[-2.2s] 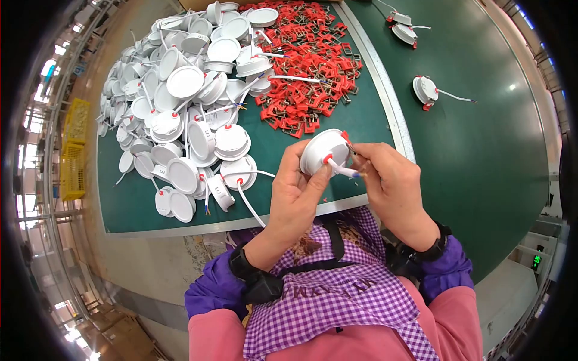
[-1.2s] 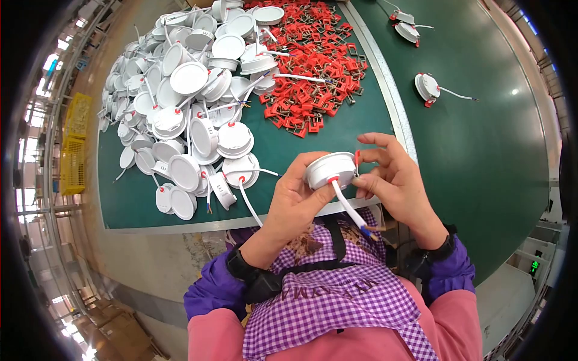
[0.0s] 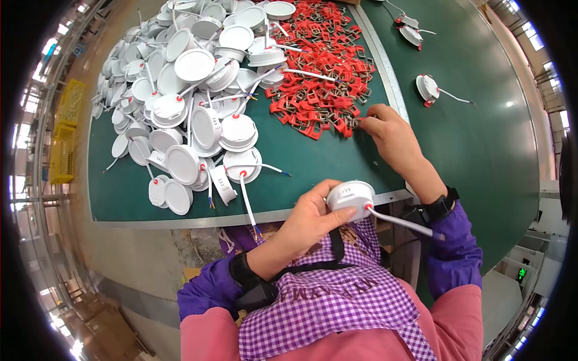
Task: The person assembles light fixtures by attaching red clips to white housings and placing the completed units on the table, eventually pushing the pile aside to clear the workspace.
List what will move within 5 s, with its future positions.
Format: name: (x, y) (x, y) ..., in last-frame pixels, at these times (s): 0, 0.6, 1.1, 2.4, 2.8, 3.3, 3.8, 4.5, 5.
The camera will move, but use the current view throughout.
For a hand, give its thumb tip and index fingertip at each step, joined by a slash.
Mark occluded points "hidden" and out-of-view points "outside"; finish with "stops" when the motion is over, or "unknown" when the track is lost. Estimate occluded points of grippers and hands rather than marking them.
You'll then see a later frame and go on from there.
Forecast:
white round light housing with cable: (350, 199) (338, 180) (336, 190) (350, 159) (348, 164) (332, 167) (322, 178) (436, 126) (438, 92)
red spring clip: (358, 122) (361, 126) hidden (365, 164) (363, 161) (353, 157) (358, 157) hidden hidden
left hand: (353, 210)/(354, 192) (336, 189)/(332, 174) (342, 186)/(336, 172) (347, 188)/(347, 161) (346, 184)/(345, 162) (347, 177)/(342, 157) (348, 182)/(346, 163) (288, 243)/(297, 229) (241, 195)/(203, 161)
right hand: (373, 130)/(362, 124) (357, 140)/(365, 137) (371, 153)/(371, 147) (374, 162)/(363, 161) (374, 165)/(364, 162) (362, 174)/(362, 165) (363, 173)/(366, 145) (451, 122)/(453, 110) (347, 143)/(347, 120)

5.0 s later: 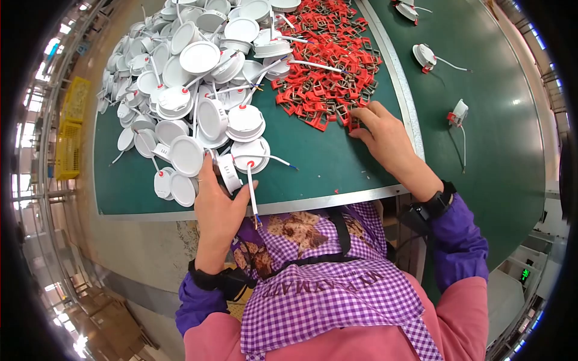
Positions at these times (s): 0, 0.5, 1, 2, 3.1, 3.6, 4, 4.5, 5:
white round light housing with cable: (228, 172) (264, 142) (336, 138) (337, 160) (312, 123) (311, 117) (305, 119) (310, 118) (311, 117)
red spring clip: (353, 125) (355, 123) (347, 113) (359, 142) hidden hidden (281, 141) (288, 143) (286, 140)
left hand: (247, 186)/(209, 152) (262, 151)/(257, 127) (339, 145)/(337, 123) (348, 175)/(347, 155) (297, 133)/(298, 111) (313, 128)/(304, 118) (316, 137)/(303, 119) (320, 135)/(308, 127) (321, 133)/(307, 126)
right hand: (354, 134)/(354, 111) (362, 124)/(365, 123) (363, 126)/(363, 115) (369, 159)/(371, 119) (345, 124)/(342, 111) (355, 113)/(352, 108) (346, 119)/(346, 113) (339, 125)/(339, 120) (346, 126)/(343, 123)

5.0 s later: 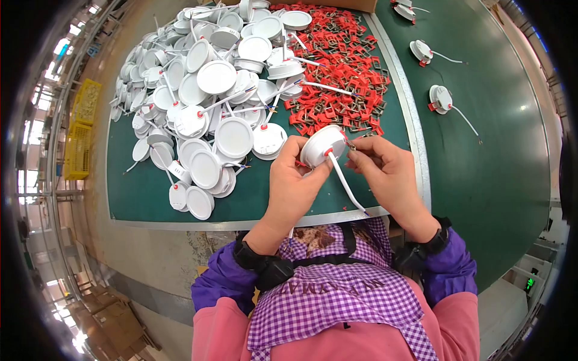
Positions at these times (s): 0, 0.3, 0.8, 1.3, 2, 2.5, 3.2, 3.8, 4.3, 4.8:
white round light housing with cable: (323, 146) (325, 148) (326, 153) (332, 153) (377, 144) (455, 135) stops
white round light housing with cable: hidden hidden hidden hidden hidden (311, 169) (330, 171) (333, 159) (334, 153) (341, 164)
red spring clip: (300, 164) (302, 166) (304, 171) (309, 170) (346, 155) hidden hidden hidden hidden hidden
red spring clip: (347, 139) (345, 137) (348, 138) (353, 138) (395, 119) hidden hidden hidden hidden hidden
red spring clip: hidden hidden hidden hidden hidden hidden (371, 141) (350, 145) (350, 139) (362, 149)
left hand: (331, 158)/(318, 151) (332, 160)/(323, 151) (332, 164)/(330, 145) (341, 167)/(335, 145) (366, 164)/(370, 127) (301, 196)/(315, 154) (343, 194)/(329, 145) (341, 169)/(331, 141) (341, 163)/(331, 137) (344, 173)/(340, 146)
right hand: (355, 152)/(352, 149) (351, 154)/(351, 148) (354, 155)/(357, 149) (363, 153)/(364, 147) (399, 139)/(392, 115) (411, 148)/(403, 141) (377, 151)/(380, 147) (362, 160)/(364, 152) (363, 156)/(362, 145) (364, 169)/(362, 140)

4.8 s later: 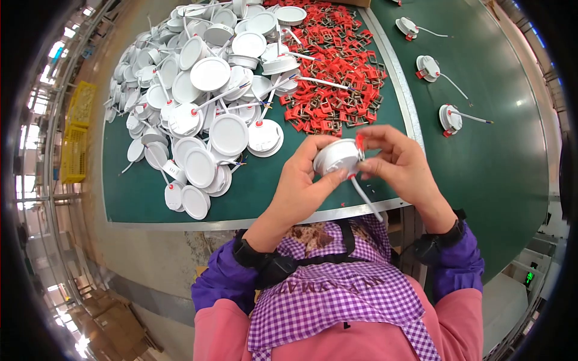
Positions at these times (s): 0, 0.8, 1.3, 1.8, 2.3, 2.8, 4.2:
white round light housing with cable: (338, 159) (333, 174) (337, 162) (341, 161) (331, 155) (329, 160) (449, 121)
red spring clip: (359, 143) (315, 156) (314, 163) (312, 170) (308, 168) (308, 170) hidden
red spring clip: hidden (372, 136) (368, 136) (362, 146) (350, 142) (352, 141) hidden
left hand: (342, 168)/(337, 141) (320, 166)/(312, 142) (312, 162)/(311, 146) (335, 167)/(327, 152) (336, 162)/(326, 147) (339, 171)/(333, 151) (246, 145)/(244, 110)
right hand: (362, 164)/(360, 135) (388, 147)/(386, 134) (383, 144)/(381, 131) (368, 151)/(368, 145) (358, 153)/(357, 148) (356, 156)/(360, 149) (383, 152)/(379, 145)

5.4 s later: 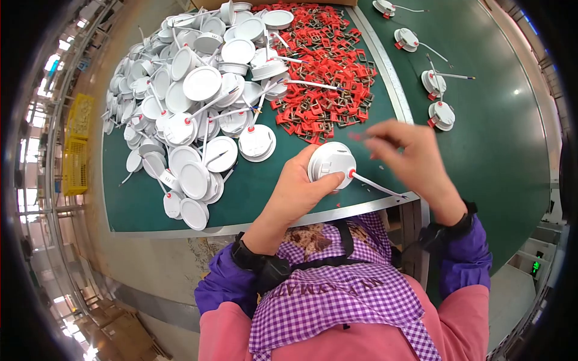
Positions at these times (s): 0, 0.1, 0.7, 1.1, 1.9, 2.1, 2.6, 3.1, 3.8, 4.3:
white round light housing with cable: (331, 165) (334, 164) (333, 172) (335, 190) (303, 161) (300, 156) (302, 148) (296, 146) (298, 158) (338, 168)
red spring clip: (356, 136) (347, 147) (350, 152) (355, 173) (319, 168) (310, 167) (290, 165) (290, 165) (298, 171) hidden
red spring clip: hidden hidden hidden hidden (325, 131) (340, 131) (324, 133) (323, 129) (335, 138) (373, 151)
left hand: (344, 177)/(340, 154) (347, 174)/(342, 155) (348, 183)/(341, 167) (348, 203)/(345, 186) (292, 163)/(289, 149) (303, 163)/(301, 149) (314, 159)/(299, 149) (316, 157)/(306, 136) (323, 170)/(319, 149) (352, 186)/(354, 163)
right hand: (371, 145)/(369, 137) (361, 161)/(359, 153) (361, 171)/(357, 159) (358, 189)/(357, 160) (329, 136)/(338, 127) (340, 131)/(344, 128) (337, 149)/(335, 138) (333, 148)/(333, 139) (342, 154)/(342, 137) (372, 169)/(367, 148)

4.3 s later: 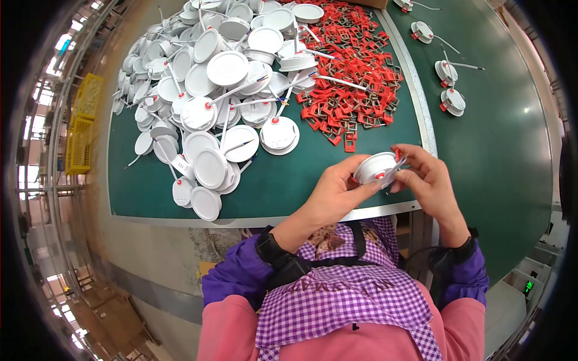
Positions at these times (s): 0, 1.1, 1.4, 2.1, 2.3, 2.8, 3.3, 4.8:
white round light housing with cable: (376, 169) (457, 118) stops
white round light housing with cable: (279, 135) (314, 148) (333, 152) (333, 149) (336, 149) (344, 180) (338, 186) (344, 153)
red spring clip: (350, 143) (355, 136) (357, 129) (351, 136) (355, 136) (367, 168) (356, 171) (322, 172)
red spring clip: hidden hidden hidden hidden hidden hidden (371, 123) (365, 143)
left hand: (376, 188)/(378, 165) (301, 134)/(297, 123) (334, 148)/(327, 127) (347, 151)/(333, 131) (350, 154)/(339, 132) (356, 188)/(352, 166) (341, 191)/(343, 162) (350, 160)/(342, 151)
right hand: (397, 173)/(392, 152) (362, 148)/(366, 140) (369, 132)/(370, 127) (360, 157)/(360, 148) (361, 158)/(362, 150) (365, 185)/(369, 159) (382, 136)/(378, 121) (376, 163)/(376, 155)

